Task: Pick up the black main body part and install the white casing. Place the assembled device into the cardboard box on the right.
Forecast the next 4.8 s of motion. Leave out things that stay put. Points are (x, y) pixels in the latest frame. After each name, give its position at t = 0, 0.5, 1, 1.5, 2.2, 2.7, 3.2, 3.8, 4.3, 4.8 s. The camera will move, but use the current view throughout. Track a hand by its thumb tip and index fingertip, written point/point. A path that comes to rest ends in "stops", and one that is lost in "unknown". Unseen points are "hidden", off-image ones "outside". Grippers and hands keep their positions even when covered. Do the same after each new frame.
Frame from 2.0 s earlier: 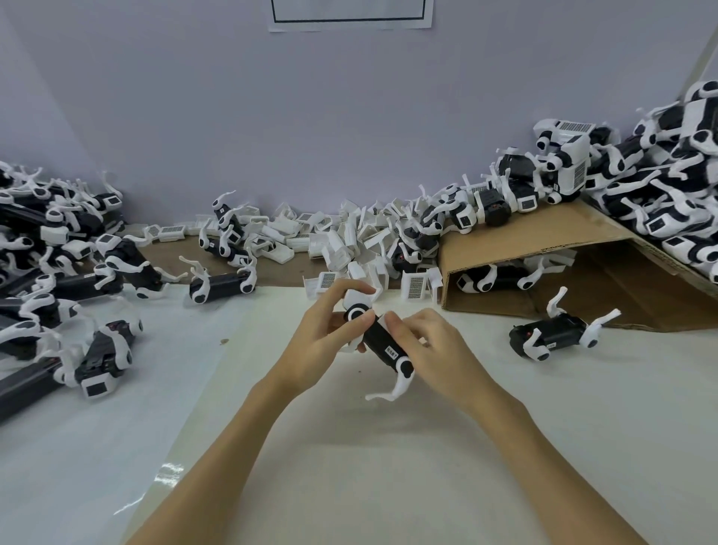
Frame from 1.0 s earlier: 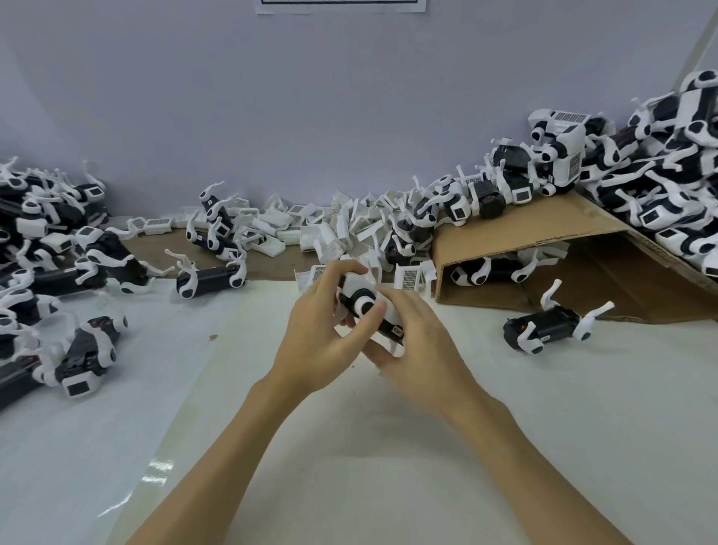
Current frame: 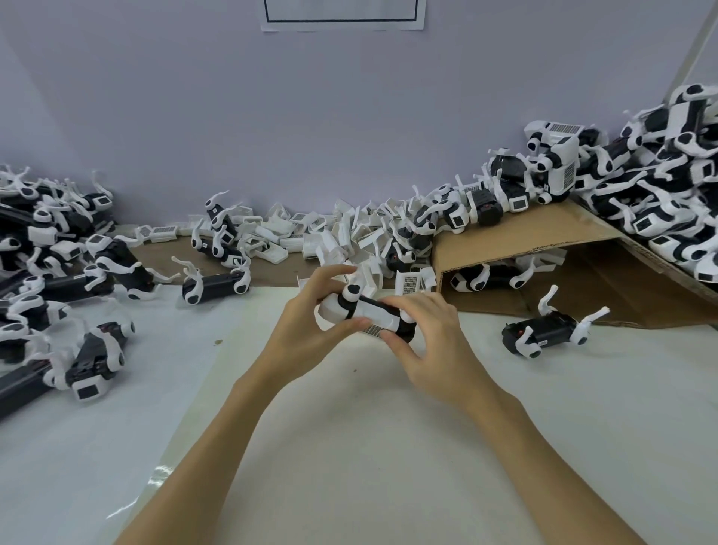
black and white toy robot dog: (370, 314) (383, 324) (375, 322) (382, 313) (388, 313) (370, 297) (372, 313) (494, 166) hidden hidden
left hand: (368, 321)/(355, 272) (375, 331)/(371, 296) (371, 308)/(362, 296) (397, 317)/(377, 293) (401, 318)/(381, 285) (359, 295)/(353, 263) (366, 340)/(360, 284) (302, 270)/(326, 285) (326, 305)/(332, 311) (270, 295)/(255, 275)
right hand: (381, 331)/(382, 301) (402, 304)/(390, 312) (380, 325)/(378, 305) (385, 332)/(385, 292) (387, 329)/(389, 287) (393, 311)/(387, 295) (389, 345)/(392, 293) (537, 164)/(489, 185) (406, 287)/(387, 292) (401, 303)/(382, 305)

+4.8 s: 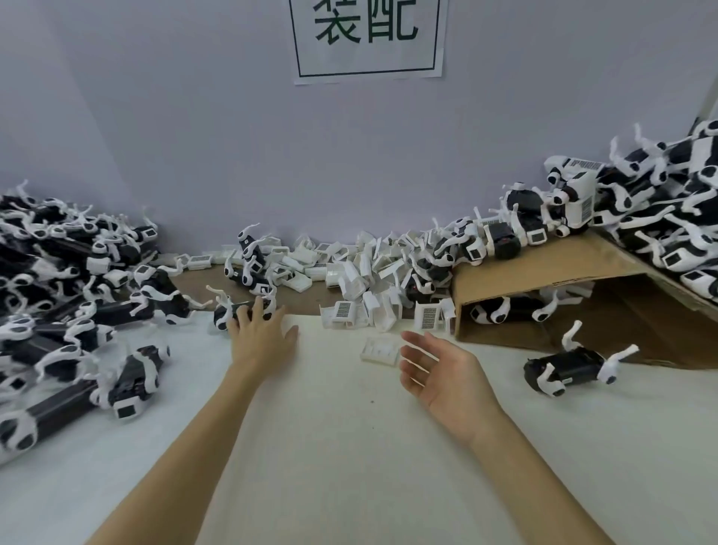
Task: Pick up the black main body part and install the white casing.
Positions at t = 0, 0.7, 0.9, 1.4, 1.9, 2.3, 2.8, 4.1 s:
black and white toy robot dog: (243, 311) (405, 340) (404, 341) (395, 345) (400, 341) (416, 342) (399, 344) (406, 363)
left hand: (293, 323)/(280, 304) (378, 330)/(372, 303) (371, 329)/(370, 308) (374, 325)/(387, 337) (378, 357)/(378, 303) (359, 333)/(381, 320) (374, 340)/(378, 321) (409, 378)/(396, 312)
right hand: (418, 335)/(398, 337) (433, 325)/(402, 330) (423, 328)/(439, 296) (417, 332)/(399, 334) (461, 309)/(401, 337) (442, 335)/(432, 323) (423, 330)/(419, 310) (408, 393)/(402, 331)

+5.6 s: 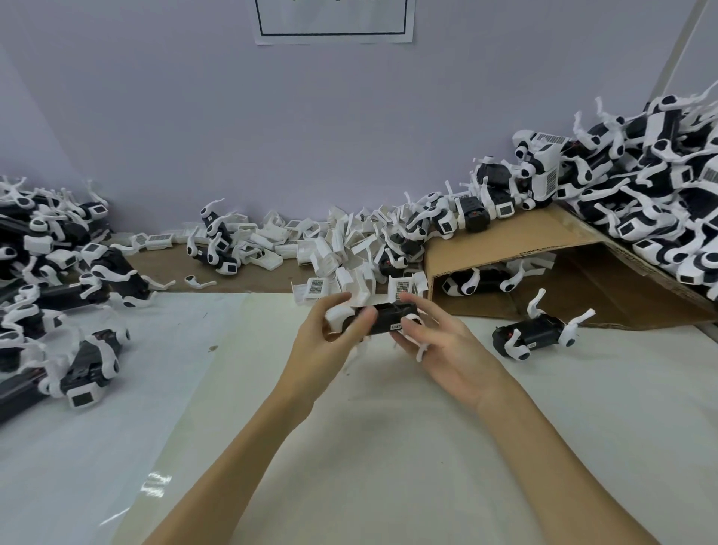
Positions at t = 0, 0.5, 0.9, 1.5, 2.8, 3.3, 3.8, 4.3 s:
black and white toy robot dog: (376, 319) (367, 332) (359, 325) (326, 341) (325, 332) (349, 350) (347, 355) (370, 336)
white plastic casing with grille: hidden hidden hidden hidden (385, 308) (376, 313) (350, 341) (375, 323)
left hand: (368, 305)/(358, 293) (362, 354)/(354, 296) (359, 326)/(351, 289) (299, 290)/(315, 322) (276, 287)/(306, 316) (304, 289)/(334, 323) (296, 286)/(336, 312) (356, 308)/(357, 297)
right hand: (401, 322)/(395, 296) (380, 360)/(380, 304) (375, 349)/(377, 302) (336, 363)/(345, 324) (393, 305)/(399, 299) (368, 321)/(368, 295) (342, 368)/(340, 317) (364, 349)/(372, 303)

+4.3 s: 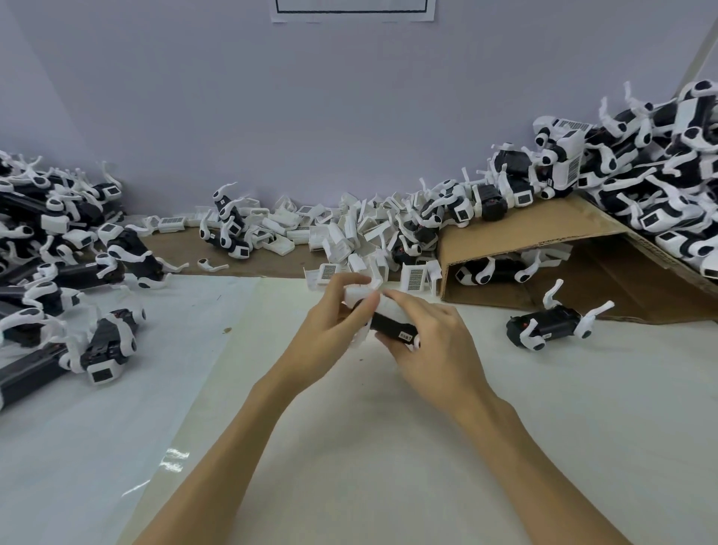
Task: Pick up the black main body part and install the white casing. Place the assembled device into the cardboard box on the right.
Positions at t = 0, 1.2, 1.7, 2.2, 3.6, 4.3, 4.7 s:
black and white toy robot dog: (386, 321) (388, 317) (389, 311) (377, 308) (547, 104) hidden hidden
left hand: (374, 293)/(373, 282) (391, 311)/(382, 284) (384, 316)/(373, 271) (373, 302)/(362, 293) (320, 261)/(350, 286) (329, 297)/(328, 306) (182, 327)/(164, 325)
right hand: (379, 334)/(388, 289) (377, 330)/(380, 287) (394, 324)/(394, 307) (376, 329)/(387, 281) (545, 128)/(544, 131) (410, 308)/(388, 303) (407, 318)/(385, 317)

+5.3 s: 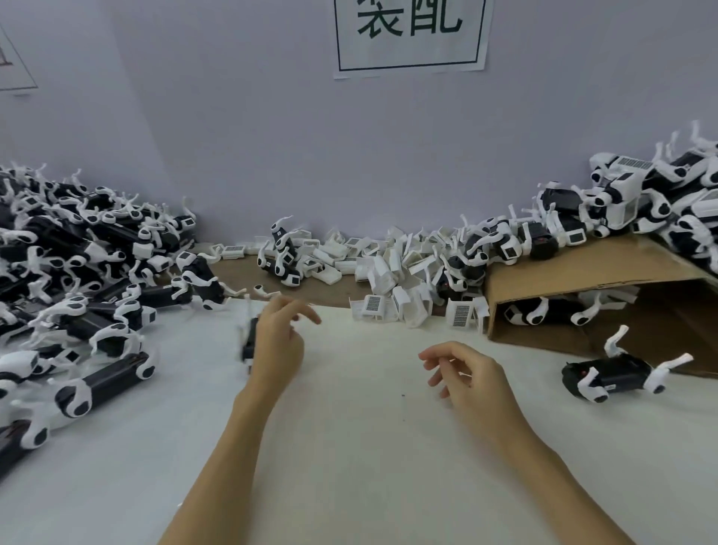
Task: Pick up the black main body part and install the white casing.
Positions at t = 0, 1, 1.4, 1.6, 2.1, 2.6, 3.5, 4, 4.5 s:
black and white toy robot dog: (254, 340) (433, 345) (436, 349) (434, 351) (425, 338) (444, 360) (391, 361) (355, 361) (384, 366)
white plastic casing with grille: (460, 315) (460, 315) (460, 315) (460, 315) (460, 315) (460, 315) (460, 315) (456, 313) (449, 337)
left hand: (277, 343)/(314, 324) (413, 323)/(406, 321) (388, 356)/(408, 313) (396, 309)/(405, 303) (418, 341)/(403, 293) (413, 323)/(440, 316) (335, 295)/(368, 329) (319, 302)/(347, 334) (336, 306)/(366, 339)
right hand: (447, 361)/(422, 358) (449, 337)/(434, 331) (497, 316)/(450, 326) (458, 338)/(446, 334) (435, 365)/(442, 315) (427, 377)/(424, 335) (390, 391)/(410, 329) (475, 331)/(463, 294) (459, 344)/(457, 339)

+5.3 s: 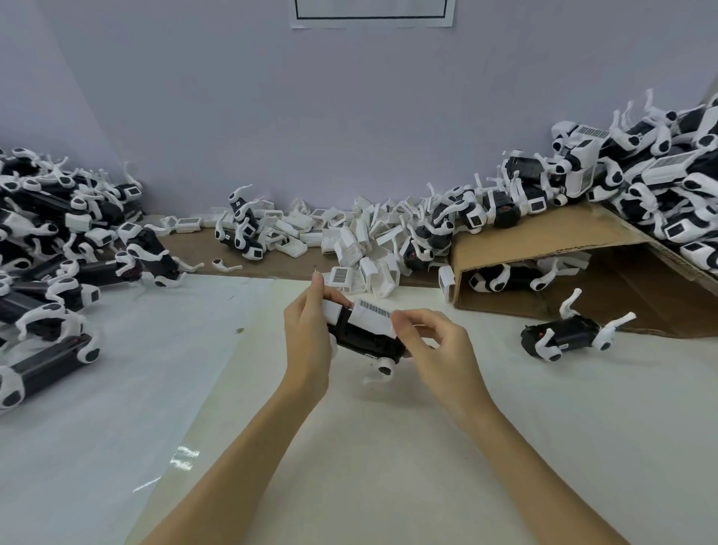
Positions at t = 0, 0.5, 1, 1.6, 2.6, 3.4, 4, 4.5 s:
black and white toy robot dog: (366, 338) (369, 335) (390, 311) (393, 320) (403, 313) (410, 314) (389, 312) (384, 316)
white plastic casing with grille: (374, 318) (372, 332) (397, 322) (401, 325) (415, 317) (411, 300) (397, 306) (384, 306)
left hand: (319, 274)/(346, 311) (374, 287)/(363, 304) (390, 314)/(377, 271) (394, 325)/(387, 303) (399, 321)/(371, 290) (392, 294)/(378, 315) (379, 290)/(376, 298) (368, 281)/(371, 304)
right hand: (394, 315)/(392, 318) (376, 339)/(389, 329) (386, 338)/(393, 312) (392, 332)/(397, 318) (404, 336)/(407, 302) (415, 336)/(409, 295) (407, 319)/(402, 296) (390, 334)/(387, 296)

